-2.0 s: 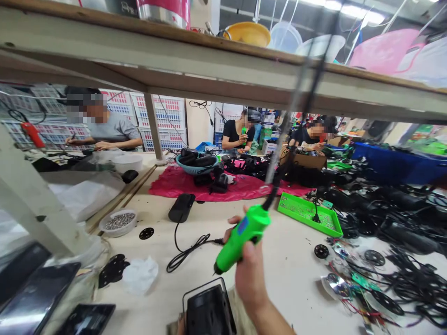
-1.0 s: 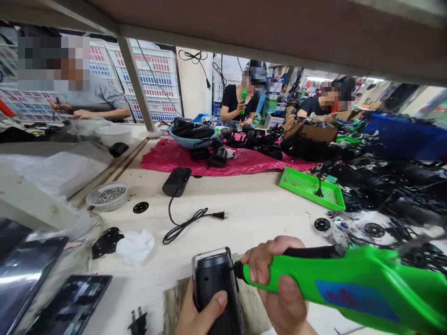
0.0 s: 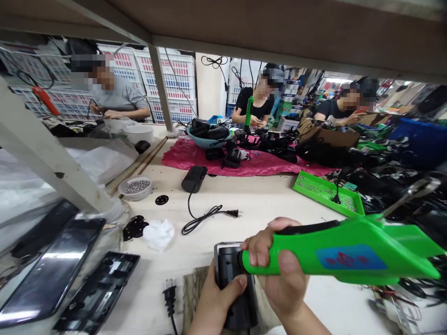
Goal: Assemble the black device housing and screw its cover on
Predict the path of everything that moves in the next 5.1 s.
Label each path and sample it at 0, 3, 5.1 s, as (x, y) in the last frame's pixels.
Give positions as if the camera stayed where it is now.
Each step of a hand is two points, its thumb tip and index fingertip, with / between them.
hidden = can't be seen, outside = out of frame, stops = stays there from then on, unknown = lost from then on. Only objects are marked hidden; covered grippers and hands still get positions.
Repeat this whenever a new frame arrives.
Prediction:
green electric screwdriver: (339, 253) (325, 212) (325, 212)
black device housing with wiring: (234, 284) (217, 263) (224, 281)
left hand: (244, 273)/(231, 255) (217, 251)/(205, 241) (200, 254)/(221, 250)
right hand: (293, 254)/(281, 232) (329, 264)/(317, 253) unknown

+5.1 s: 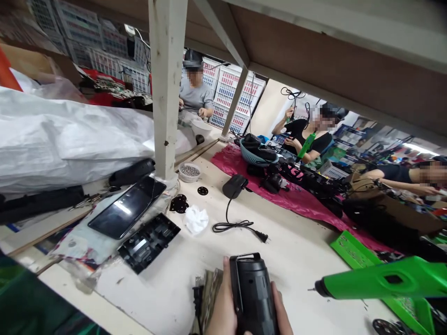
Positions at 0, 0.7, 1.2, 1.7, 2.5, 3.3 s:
black device housing with wiring: (248, 298) (251, 298) (232, 293) (213, 287) (223, 293) (230, 294)
black curved housing cover: (262, 298) (268, 298) (285, 298) (298, 298) (309, 302) (309, 302)
clear faceted lens: hidden (256, 265) (248, 263) (241, 261) (243, 262) (262, 259)

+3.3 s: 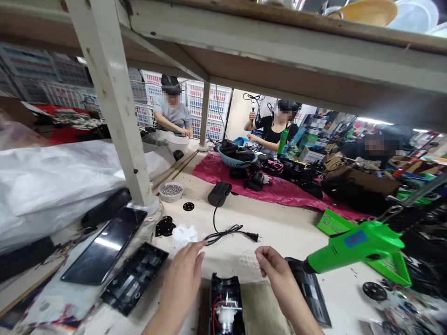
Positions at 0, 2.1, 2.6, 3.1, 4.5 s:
black device housing with wiring: (226, 305) hidden hidden hidden (220, 321)
clear faceted lens: (249, 261) (213, 255) hidden hidden (239, 260)
crumpled white tissue: (184, 235) (223, 242) (215, 250) (205, 260) (252, 283)
right hand: (256, 252)/(255, 256) (225, 249)/(219, 245) unknown

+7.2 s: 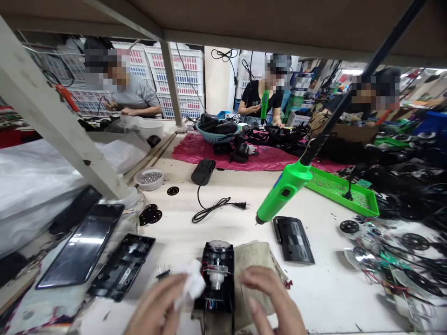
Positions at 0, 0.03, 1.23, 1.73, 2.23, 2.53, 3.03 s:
black device housing with wiring: (217, 276) (217, 276) hidden (230, 269) (240, 265) (239, 262) (240, 269)
clear faceted lens: (219, 246) (219, 246) hidden (229, 239) (238, 238) (236, 235) hidden
right hand: (249, 300)/(239, 280) (254, 292)/(244, 277) unknown

